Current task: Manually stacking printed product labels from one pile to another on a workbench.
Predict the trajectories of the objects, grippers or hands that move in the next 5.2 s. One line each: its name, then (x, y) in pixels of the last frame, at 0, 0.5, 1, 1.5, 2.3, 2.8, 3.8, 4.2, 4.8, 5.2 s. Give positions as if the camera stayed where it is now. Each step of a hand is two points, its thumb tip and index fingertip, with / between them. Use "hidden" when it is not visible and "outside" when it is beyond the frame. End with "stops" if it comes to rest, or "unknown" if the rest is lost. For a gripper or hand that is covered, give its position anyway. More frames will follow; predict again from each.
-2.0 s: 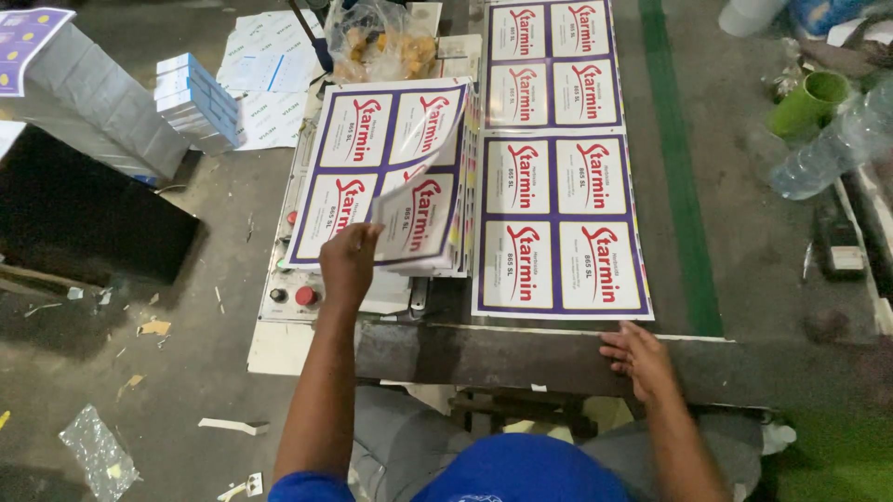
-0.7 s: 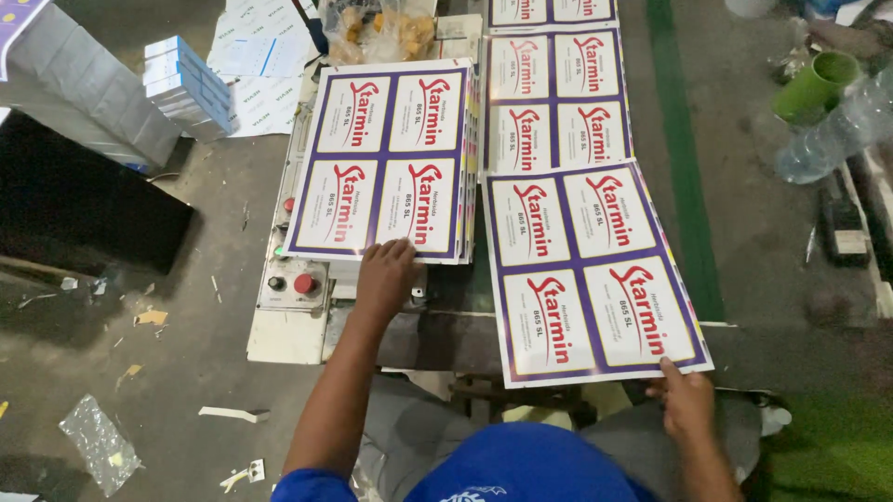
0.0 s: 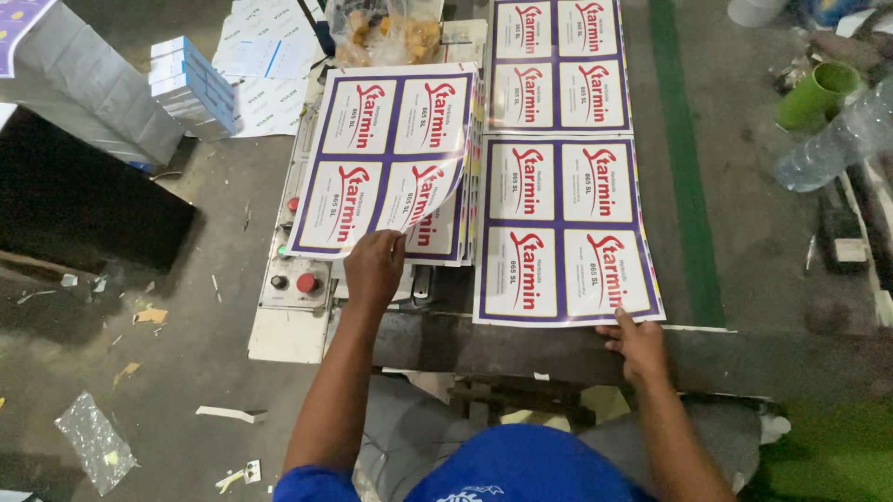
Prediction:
Starmin label sheet: (560, 224) (548, 156) (548, 156) (548, 156) (548, 156) (548, 156) hidden hidden hidden hidden
Starmin label sheet: (386, 159) (419, 201) (491, 230) (577, 265) (557, 215) (547, 18) stops
Starmin label sheet: hidden (368, 135) (368, 135) (386, 149) (383, 163) (415, 181) (578, 260) (557, 239) outside outside
Starmin label sheet: hidden hidden hidden hidden hidden (331, 146) (386, 156) (386, 161) (408, 185) (466, 226)
left hand: (402, 237)/(397, 238) (487, 306)/(482, 300) (481, 297)/(479, 280) (415, 262)/(414, 246) (390, 235)/(379, 239) (478, 287)/(478, 273) (408, 260)/(408, 255) (406, 248)/(400, 247) (452, 285)/(449, 281) (537, 338)/(532, 324)
right hand: (619, 310)/(616, 306) (564, 328)/(557, 320) (587, 325)/(582, 319) (667, 372)/(663, 364) (623, 314)/(615, 314) (564, 326)/(555, 316) (672, 366)/(665, 362) (633, 344)/(629, 338) (601, 328)/(594, 321) (550, 322)/(540, 320)

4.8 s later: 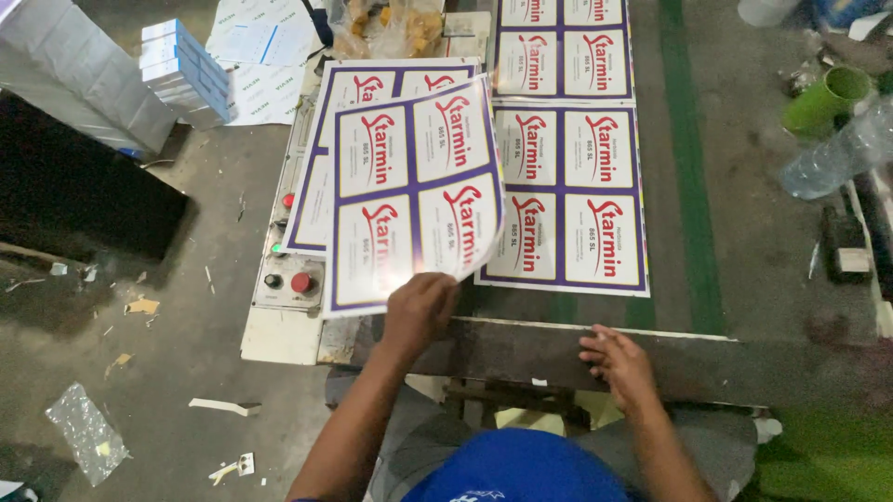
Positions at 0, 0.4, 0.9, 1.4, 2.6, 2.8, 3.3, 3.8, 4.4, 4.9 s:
Starmin label sheet: (414, 188) (473, 231) (563, 255) (579, 268) (560, 149) stops
Starmin label sheet: (370, 100) (370, 100) (370, 100) (404, 151) (454, 239) (466, 246) (578, 268) (561, 247) (558, 29) (558, 29)
Starmin label sheet: hidden hidden hidden hidden (384, 149) (384, 149) (384, 149) (387, 158) (428, 214) (491, 242)
left hand: (455, 288)/(452, 284) (540, 345)/(535, 331) (435, 264)/(430, 247) (417, 261)/(412, 248) (527, 351)/(524, 341) (523, 343)/(519, 327) (427, 274)/(409, 243) (408, 245)/(404, 249) (480, 322)/(480, 312) (504, 319)/(499, 302)
right hand: (604, 334)/(597, 327) (552, 327)/(542, 325) (640, 355)/(636, 347) (645, 378)/(640, 372) (538, 339)/(528, 340) (567, 336)/(558, 336) (660, 373)/(653, 366) (623, 350)/(618, 346) (584, 333)/(577, 325) (580, 336)/(574, 330)

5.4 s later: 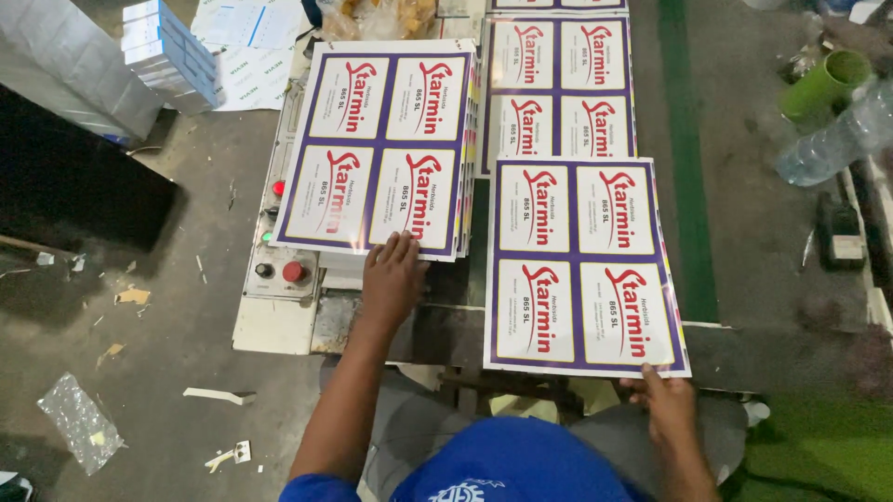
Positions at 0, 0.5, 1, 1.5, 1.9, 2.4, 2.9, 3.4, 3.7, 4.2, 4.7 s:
Starmin label sheet: (573, 258) (555, 244) (555, 178) stops
Starmin label sheet: (378, 144) (383, 149) (401, 192) (468, 239) (545, 249) (565, 262) (555, 222) (555, 162) stops
Starmin label sheet: hidden hidden (378, 143) (378, 143) (378, 143) (381, 147) (378, 149) (369, 134) (409, 206) (508, 225) (570, 251)
Starmin label sheet: hidden hidden hidden hidden hidden hidden hidden (410, 151) (384, 170) (399, 169) (400, 155)
left hand: (427, 265)/(412, 242) (416, 250)/(412, 247) (449, 300)/(447, 293) (530, 344)/(527, 323) (438, 259)/(424, 236) (419, 252)/(415, 247) (395, 231)/(388, 233) (388, 224)/(385, 218) (501, 320)/(504, 296) (455, 280)/(454, 262) (397, 260)/(395, 243)
right hand: (647, 366)/(645, 358) (618, 348)/(614, 344) (605, 326)/(598, 318) (557, 333)/(548, 330) (631, 350)/(625, 344) (640, 368)/(634, 367) (616, 318)/(610, 317) (601, 336)/(596, 324) (538, 323)/(528, 313) (596, 326)/(591, 322) (651, 357)/(647, 357)

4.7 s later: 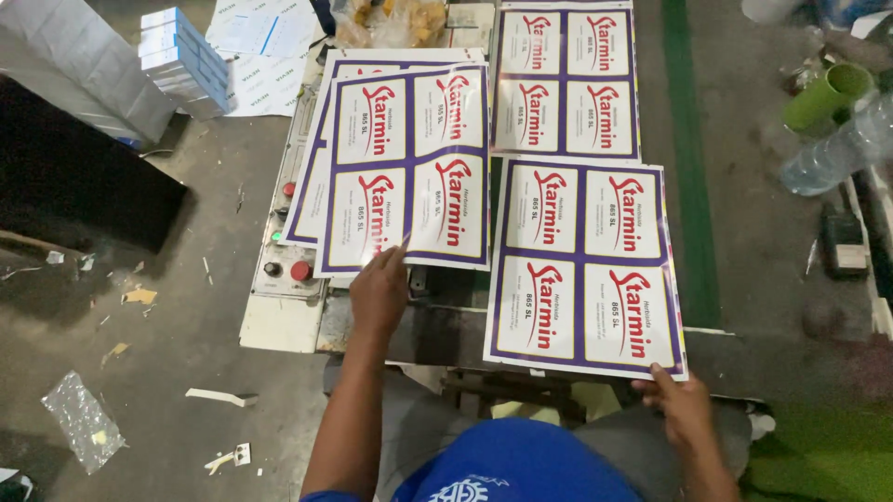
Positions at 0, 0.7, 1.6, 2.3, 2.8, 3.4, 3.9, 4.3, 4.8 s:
Starmin label sheet: (579, 258) (534, 99) (534, 99) (534, 99) (534, 99) (534, 99) (534, 99) (534, 99) hidden
Starmin label sheet: (410, 162) (403, 179) (530, 244) (568, 266) (571, 219) (582, 47) stops
Starmin label sheet: (342, 91) (342, 91) (342, 91) (394, 158) (395, 164) (374, 182) (429, 214) (485, 213) (583, 228)
left hand: (404, 266)/(402, 249) (399, 269)/(398, 256) (451, 263)/(439, 241) (426, 260)/(421, 253) (425, 273)/(416, 255) (461, 279)/(458, 270) (532, 346)/(532, 329) (479, 310)/(477, 284) (436, 272)/(430, 262)
right hand: (655, 367)/(651, 366) (614, 299)/(606, 301) (620, 339)/(618, 332) (638, 371)/(638, 363) (623, 308)/(613, 310) (563, 319)/(559, 309) (554, 322)/(541, 316) (580, 314)/(572, 310) (651, 338)/(644, 336)

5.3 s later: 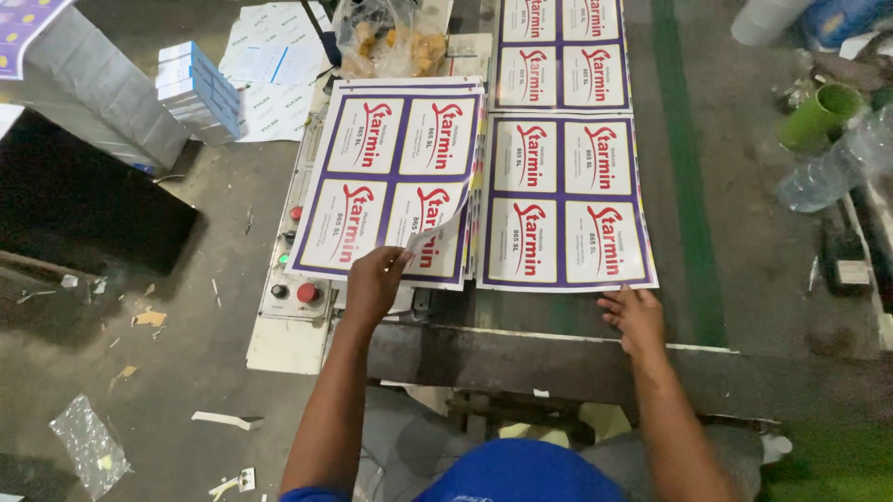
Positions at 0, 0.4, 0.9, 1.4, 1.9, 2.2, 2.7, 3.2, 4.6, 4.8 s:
Starmin label sheet: (561, 197) (563, 66) (563, 66) (563, 66) (563, 66) (563, 66) (563, 66) hidden hidden hidden
Starmin label sheet: (392, 177) (407, 175) (486, 242) (571, 259) (562, 221) (553, 31) stops
Starmin label sheet: hidden (330, 158) (330, 158) (392, 172) (395, 178) (398, 190) (489, 224) (579, 258) (524, 22) (524, 22)
Starmin label sheet: hidden hidden hidden hidden hidden hidden (400, 193) (402, 184) (450, 233) (481, 236)
left hand: (411, 256)/(404, 258) (465, 288)/(464, 274) (510, 327)/(507, 311) (428, 280)/(424, 268) (416, 268)/(412, 265) (445, 291)/(442, 286) (540, 348)/(538, 334) (438, 294)/(435, 274) (525, 342)/(529, 321) (523, 342)/(520, 318)
right hand: (626, 285)/(617, 285) (583, 313)/(578, 306) (576, 333)/(569, 329) (658, 356)/(652, 353) (625, 304)/(620, 302) (614, 324)/(610, 316) (557, 334)/(553, 330) (657, 365)/(655, 361) (544, 337)/(534, 325) (564, 332)/(558, 327)

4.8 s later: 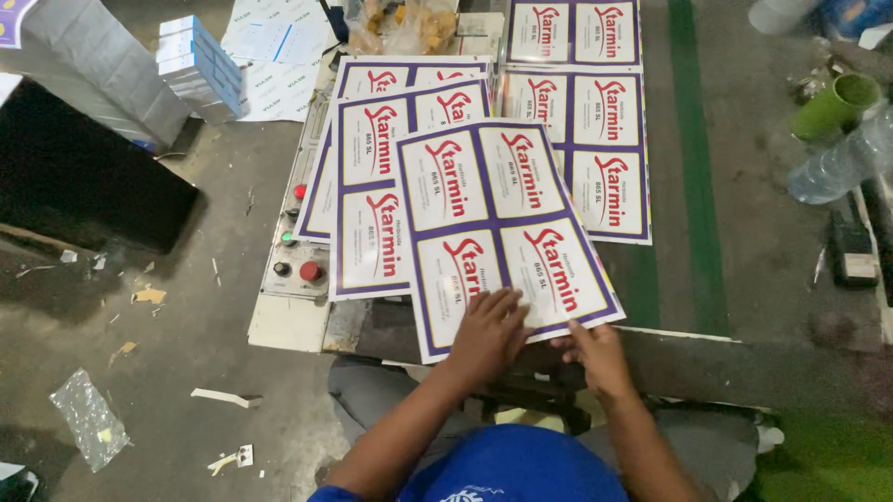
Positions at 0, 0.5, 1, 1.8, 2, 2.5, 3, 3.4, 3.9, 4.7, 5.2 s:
Starmin label sheet: (494, 224) (585, 262) (576, 248) (530, 93) (530, 93) (530, 93) (530, 93) (530, 93) (530, 93) (530, 93) hidden
Starmin label sheet: (405, 181) (416, 170) (417, 186) (442, 206) (474, 221) (573, 246) (574, 271) (565, 231) (581, 106) stops
Starmin label sheet: hidden hidden hidden (389, 198) (393, 198) (411, 180) (395, 179) (402, 187) (421, 214) (560, 261) (585, 281)
Starmin label sheet: hidden hidden hidden (372, 105) (372, 105) (372, 105) (372, 105) (372, 105) (372, 105) (372, 105) (443, 165)
left hand: (529, 334)/(526, 309) (443, 281)/(440, 263) (432, 268)/(427, 267) (493, 312)/(500, 297) (522, 340)/(527, 319) (469, 302)/(453, 263) (407, 258)/(403, 251) (420, 269)/(416, 264) (475, 309)/(475, 296) (448, 258)/(426, 229) (411, 253)/(408, 247)
right hand: (568, 324)/(563, 319) (658, 371)/(655, 367) (623, 356)/(619, 352) (565, 333)/(560, 320) (547, 327)/(541, 316) (649, 349)/(644, 345) (640, 386)/(635, 379) (610, 332)/(606, 328) (575, 337)/(569, 327) (654, 371)/(649, 361) (641, 402)/(637, 397)

